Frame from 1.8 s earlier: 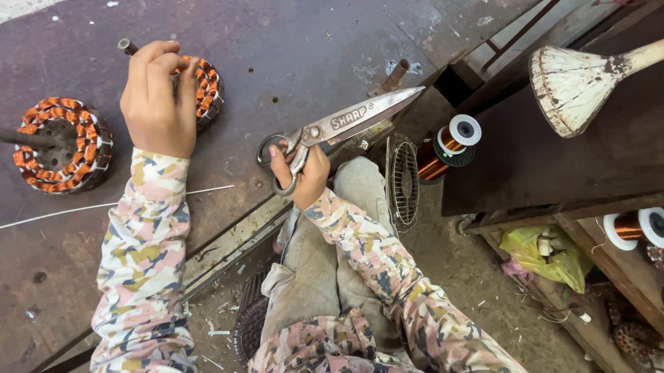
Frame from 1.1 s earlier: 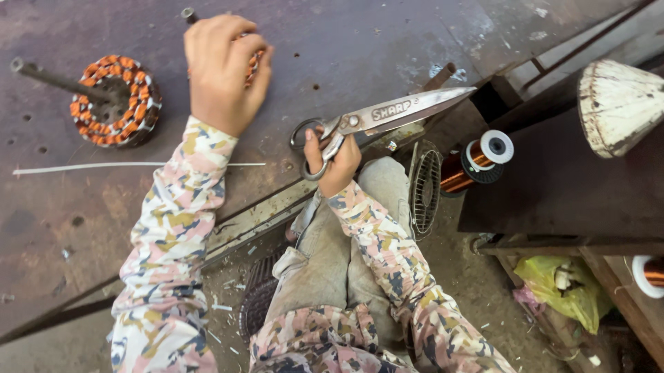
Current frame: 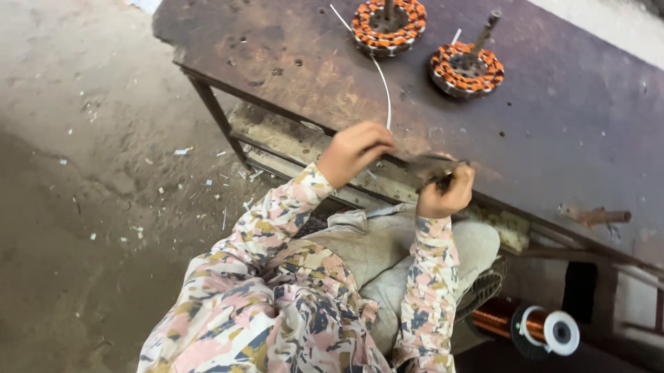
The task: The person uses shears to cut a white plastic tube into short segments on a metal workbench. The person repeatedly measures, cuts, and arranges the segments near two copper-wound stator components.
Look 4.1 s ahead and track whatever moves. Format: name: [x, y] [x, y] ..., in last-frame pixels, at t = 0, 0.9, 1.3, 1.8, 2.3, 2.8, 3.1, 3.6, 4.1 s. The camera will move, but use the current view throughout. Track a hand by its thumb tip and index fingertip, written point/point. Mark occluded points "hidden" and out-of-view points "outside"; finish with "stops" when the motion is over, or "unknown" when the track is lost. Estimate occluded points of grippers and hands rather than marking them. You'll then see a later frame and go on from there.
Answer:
large metal shears: [427, 169] [318, 161] [327, 152] stops
long white plastic tube: [378, 67] [349, 46] [353, 47] [355, 64] [351, 51] [354, 56] [333, 44] [342, 62] [339, 64]
left hand: [385, 149]/[386, 143] [296, 96]/[294, 87] [305, 102]/[304, 95] [296, 101]/[294, 93] [303, 104]/[302, 94] [297, 103]/[296, 95] stops
right hand: [448, 170]/[453, 164] [316, 195]/[305, 184] [311, 193]/[318, 187] [313, 185]/[331, 191] [311, 181]/[320, 182] [311, 185]/[317, 177] [313, 182]/[331, 190] [315, 185]/[319, 180] [314, 184]/[326, 186]

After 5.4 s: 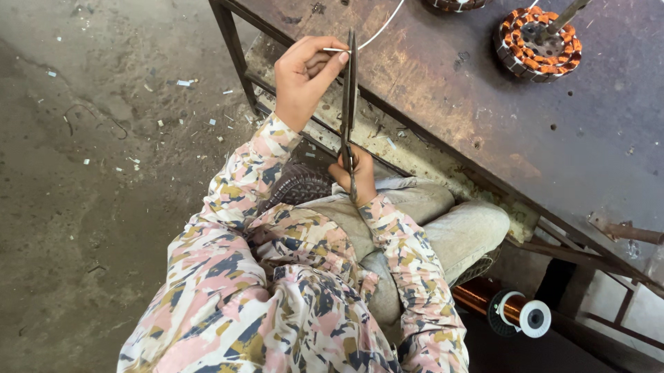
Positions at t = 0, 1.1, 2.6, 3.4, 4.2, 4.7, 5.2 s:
large metal shears: [349, 116] [347, 120] [353, 122] [349, 130] [352, 130] [353, 123] [353, 125]
long white plastic tube: [390, 19] [384, 29] [370, 28] stops
short white tube segments: [336, 50] [339, 56] [349, 58] [351, 62] [352, 84] [348, 91] [346, 90]
left hand: [342, 58]/[344, 48] [344, 63]/[346, 53] [355, 66]/[355, 57] [355, 69]/[355, 60] [357, 89]/[357, 84] [351, 95]/[354, 88] [351, 95]/[352, 89]
right hand: [333, 168]/[345, 169] [331, 167]/[342, 165] [326, 161]/[342, 166] [323, 159]/[333, 150] [322, 164]/[337, 155] [326, 154]/[342, 157] [328, 155]/[346, 164]

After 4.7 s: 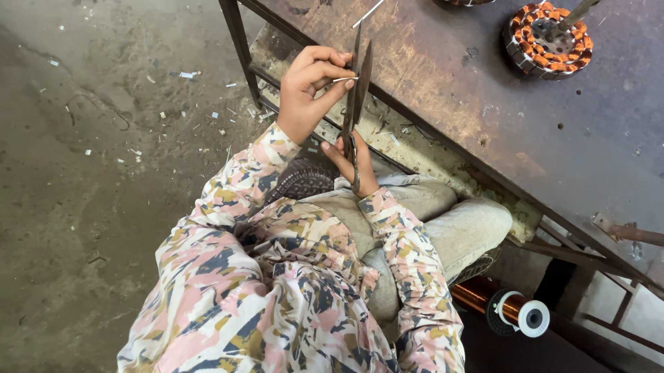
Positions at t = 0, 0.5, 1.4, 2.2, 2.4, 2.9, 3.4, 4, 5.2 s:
large metal shears: [352, 114] [352, 116] [352, 116] [352, 119] [353, 120] [351, 118] [359, 119] [355, 118] outside
long white plastic tube: [371, 10] [371, 10] [371, 10] [371, 10] [371, 10] [371, 10] [371, 10] [371, 10] [612, 114]
short white tube segments: [345, 79] [344, 78] [345, 79] [345, 80] [346, 80] [343, 77] [309, 42] [360, 31] outside
left hand: [349, 83]/[352, 76] [349, 84]/[350, 77] [349, 84]/[349, 77] [350, 84]/[350, 78] [350, 85]/[351, 78] [350, 83]/[350, 77] [320, 49]/[311, 44] [353, 34]/[346, 28] [635, 2]/outside
right hand: [324, 145]/[340, 148] [325, 146]/[344, 155] [326, 146]/[346, 158] [324, 146]/[342, 153] [328, 147]/[346, 157] [323, 148]/[342, 152] [337, 139]/[352, 156] [340, 138]/[359, 157] [628, 132]/[637, 142]

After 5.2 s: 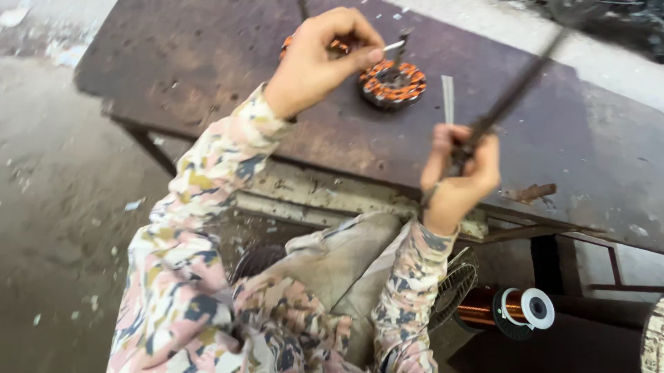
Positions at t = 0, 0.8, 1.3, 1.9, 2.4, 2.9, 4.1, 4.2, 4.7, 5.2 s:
large metal shears: [488, 122] [622, 171] [600, 161] [582, 156] [586, 165] [589, 195] [449, 111] [451, 113] [474, 115] [458, 133]
long white plastic tube: [448, 112] [502, 177] [484, 180] [489, 163] [506, 140] [512, 112] [599, 131] [604, 132] [559, 129] [582, 167]
short white tube segments: [392, 47] [569, 99] [563, 106] [574, 102] [577, 73] hidden hidden hidden hidden hidden
left hand: [383, 55]/[380, 45] [554, 111]/[598, 90] [549, 113]/[582, 95] [561, 107]/[582, 94] [571, 71]/[577, 60] [531, 30]/[514, 26] [534, 12]/outside [543, 24]/[532, 2] [545, 56]/[535, 43] [515, 76]/[502, 72]
right hand: [443, 126]/[453, 129] [536, 146]/[538, 146] [522, 142]/[532, 144] [526, 135]/[524, 139] [527, 141]/[521, 148] [536, 144]/[532, 150] [408, 137]/[426, 122] [412, 135]/[431, 119] [425, 127]/[440, 111] [438, 130]/[454, 115]

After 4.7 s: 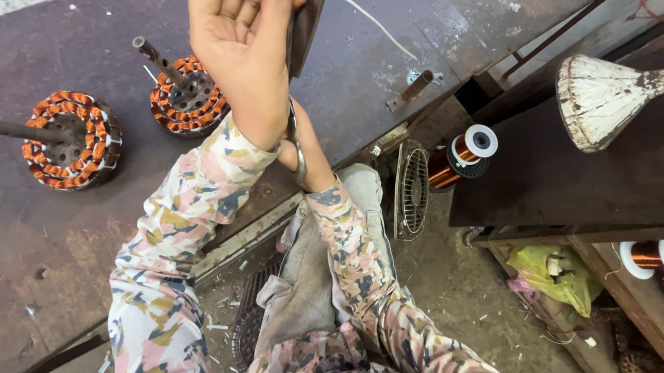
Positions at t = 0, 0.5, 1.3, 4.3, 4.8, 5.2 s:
large metal shears: [298, 60] [300, 94] [303, 115] [291, 180] stops
long white plastic tube: [382, 28] [434, 48] hidden [335, 63] [348, 81] [349, 91]
left hand: outside [281, 24]/[262, 34] [293, 44]/[278, 47] unknown
right hand: [257, 134]/[260, 93] [269, 134]/[277, 86] [273, 133]/[279, 93] [342, 132]/[336, 117] [332, 94]/[327, 92] [333, 98]/[331, 93]

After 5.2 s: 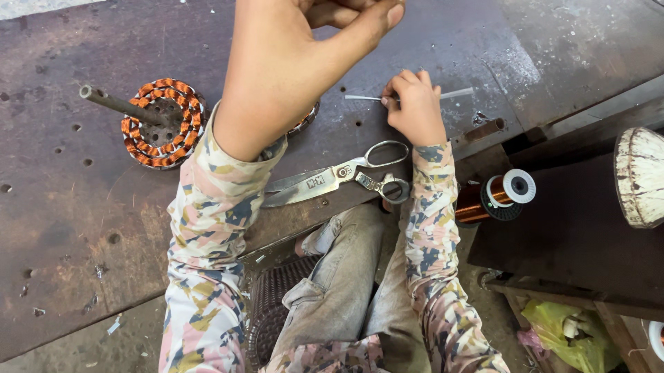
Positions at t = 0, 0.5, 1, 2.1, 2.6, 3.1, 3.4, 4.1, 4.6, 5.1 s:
long white plastic tube: [407, 97] [456, 76] [449, 87] hidden hidden [381, 113] [370, 134] [367, 122] [373, 85] [411, 55]
short white tube segments: hidden [447, 13] [461, 18] hidden hidden hidden outside [411, 7] [406, 13] [424, 24]
left hand: [392, 11]/outside [438, 34]/outside [451, 39]/[452, 2] unknown
right hand: [388, 102]/[388, 97] [456, 97]/[461, 98] [443, 112]/[449, 111] [290, 165]/[281, 165] [262, 178]/[246, 184] [365, 66]/[370, 47] [395, 90]/[402, 83] [401, 81]/[406, 72] [401, 82]/[392, 74] [405, 74]/[403, 63]

